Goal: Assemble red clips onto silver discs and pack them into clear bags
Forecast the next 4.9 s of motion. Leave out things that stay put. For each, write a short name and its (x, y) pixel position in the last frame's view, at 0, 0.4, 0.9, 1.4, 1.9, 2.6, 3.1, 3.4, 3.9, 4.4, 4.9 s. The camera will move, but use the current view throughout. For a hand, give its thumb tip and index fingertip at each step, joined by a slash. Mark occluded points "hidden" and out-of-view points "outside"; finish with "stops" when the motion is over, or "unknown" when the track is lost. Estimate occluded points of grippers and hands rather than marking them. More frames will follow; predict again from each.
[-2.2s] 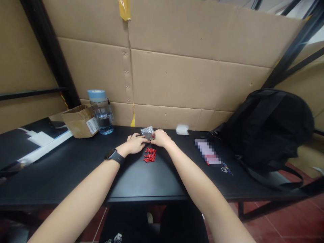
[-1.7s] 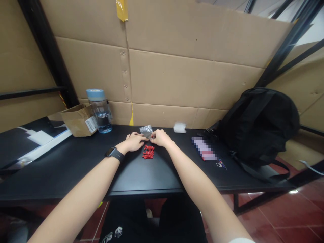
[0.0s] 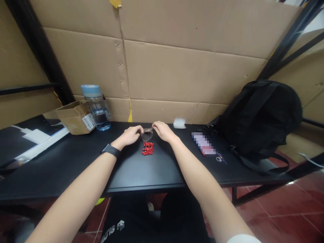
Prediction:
clear plastic bag: (147, 134) (147, 130) (147, 132) (145, 133) (144, 131) (141, 124) stops
clear plastic bag: hidden hidden hidden hidden hidden hidden hidden hidden hidden (177, 121) (148, 128)
silver disc with red clip: (147, 136) (147, 131) (146, 134) (145, 133) (143, 131) (140, 125) stops
right hand: (153, 128)/(152, 128) (153, 131)/(153, 132) (151, 132)/(149, 127) (150, 134)/(145, 129) (152, 135)/(149, 125) (160, 131)/(160, 127) (172, 130)/(172, 130) (172, 131)/(174, 130) (180, 131)/(179, 130) (171, 125)/(170, 122) (160, 131)/(158, 127)

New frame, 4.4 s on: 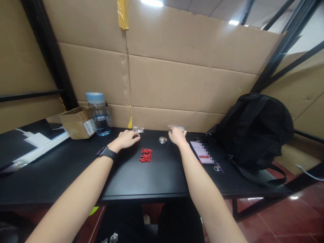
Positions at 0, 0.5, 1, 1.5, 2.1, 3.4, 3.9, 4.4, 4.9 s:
clear plastic bag: (175, 128) (148, 134) stops
stack of silver discs: (163, 140) (162, 140) (161, 139) (162, 139) (163, 139) (150, 133) (150, 134) stops
left hand: (140, 138)/(140, 138) (143, 148)/(142, 149) (143, 151)/(141, 151) (140, 148)/(140, 149) (144, 139)/(143, 140) (147, 133)/(149, 133) (148, 131)/(147, 132) (147, 132)/(149, 131) (149, 139)/(149, 140)
right hand: (170, 132)/(169, 130) (158, 138)/(156, 134) (161, 141)/(160, 139) (160, 142)/(160, 136) (161, 141)/(161, 136) (146, 136)/(148, 131) (150, 129)/(150, 132) (150, 135)/(150, 137) (151, 135)/(151, 137)

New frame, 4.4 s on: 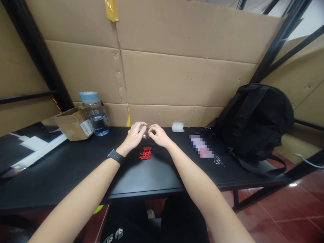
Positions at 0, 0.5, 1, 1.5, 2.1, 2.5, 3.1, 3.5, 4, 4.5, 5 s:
stack of silver discs: (147, 133) (149, 133) (161, 136) (161, 135) (160, 133) (159, 133) (150, 126) (149, 127) (150, 126) stops
small red clip: hidden hidden hidden (147, 148) (149, 139) stops
left hand: (145, 129)/(148, 128) (148, 137)/(148, 138) (146, 145)/(146, 144) (147, 147)/(146, 148) (147, 139)/(146, 139) (149, 137)/(148, 134) (147, 128)/(147, 128) (148, 128)/(148, 128) (147, 129)/(147, 129) (148, 128)/(147, 127) (148, 130)/(145, 128)
right hand: (148, 132)/(148, 135) (150, 133)/(150, 134) (160, 138)/(160, 134) (160, 136)/(159, 132) (158, 136)/(157, 132) (155, 135)/(156, 130) (152, 130)/(153, 122) (152, 131)/(152, 123) (148, 131)/(150, 124) (145, 131)/(148, 124) (145, 132)/(148, 125)

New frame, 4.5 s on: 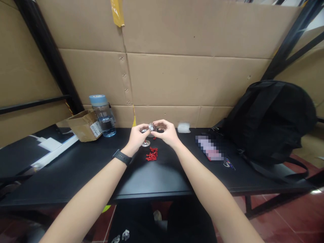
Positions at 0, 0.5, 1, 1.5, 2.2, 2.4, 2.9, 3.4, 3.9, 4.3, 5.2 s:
stack of silver discs: (158, 128) (158, 128) (159, 128) (158, 129) (159, 132) hidden hidden hidden hidden hidden (167, 138)
silver disc: (151, 127) (152, 128) (152, 127) (151, 128) (147, 131) (146, 130) (145, 130) (146, 131) (147, 132) (148, 133) (139, 135)
left hand: (154, 130)/(153, 128) (154, 131)/(151, 129) (154, 130)/(152, 128) (152, 130)/(146, 124) (154, 134)/(148, 127) (153, 132)/(147, 126) (153, 132)/(147, 127) (154, 132)/(147, 127) (152, 130)/(150, 127) (157, 137)/(155, 133) (140, 134)/(138, 136)
right hand: (152, 133)/(154, 126) (152, 134)/(154, 126) (152, 133)/(155, 124) (152, 135)/(155, 126) (153, 137)/(154, 132) (152, 135)/(153, 131) (153, 134)/(152, 130) (153, 131)/(153, 130) (154, 130)/(154, 133) (155, 130)/(155, 133) (166, 137)/(165, 133)

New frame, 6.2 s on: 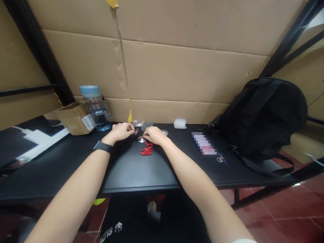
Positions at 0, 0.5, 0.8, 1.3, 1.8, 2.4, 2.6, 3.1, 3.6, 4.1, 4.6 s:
clear plastic bag: (147, 126) hidden hidden hidden (144, 130) (142, 133) stops
silver disc: (142, 139) (146, 129) (147, 128) (150, 125) (158, 126) (151, 135) (149, 133) (147, 134) (147, 135) (146, 137) (145, 136)
silver disc: (136, 132) (143, 127) (145, 126) (149, 125) (158, 126) (152, 135) (150, 133) (148, 134) (148, 135) (147, 137) hidden
left hand: (134, 132)/(133, 132) (147, 128)/(143, 129) (148, 128)/(145, 128) (147, 127)/(146, 126) (142, 138)/(144, 135) (135, 142)/(142, 140) stops
right hand: (144, 136)/(144, 138) (146, 127)/(148, 129) (147, 128)/(148, 126) (147, 129)/(148, 121) (154, 131)/(153, 123) (148, 140)/(149, 136) (145, 139)/(147, 135) (146, 139)/(144, 135) (147, 136)/(144, 135) (150, 133)/(148, 132) (149, 139)/(148, 136)

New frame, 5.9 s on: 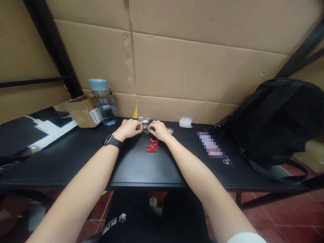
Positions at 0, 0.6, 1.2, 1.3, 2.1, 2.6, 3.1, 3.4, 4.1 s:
clear plastic bag: (145, 128) (146, 123) (143, 128) (143, 128) (143, 125) (143, 130) (145, 125) (148, 125) (149, 121)
silver disc: (145, 128) (146, 125) (144, 130) (143, 129) (143, 126) (143, 131) (146, 126) (148, 126) (149, 122)
right hand: (149, 131)/(148, 130) (151, 128)/(151, 124) (149, 132)/(148, 122) (149, 135)/(147, 124) (151, 127)/(150, 119) (148, 134)/(145, 130) (153, 128)/(152, 123) (157, 132)/(156, 133) (150, 125)/(149, 123)

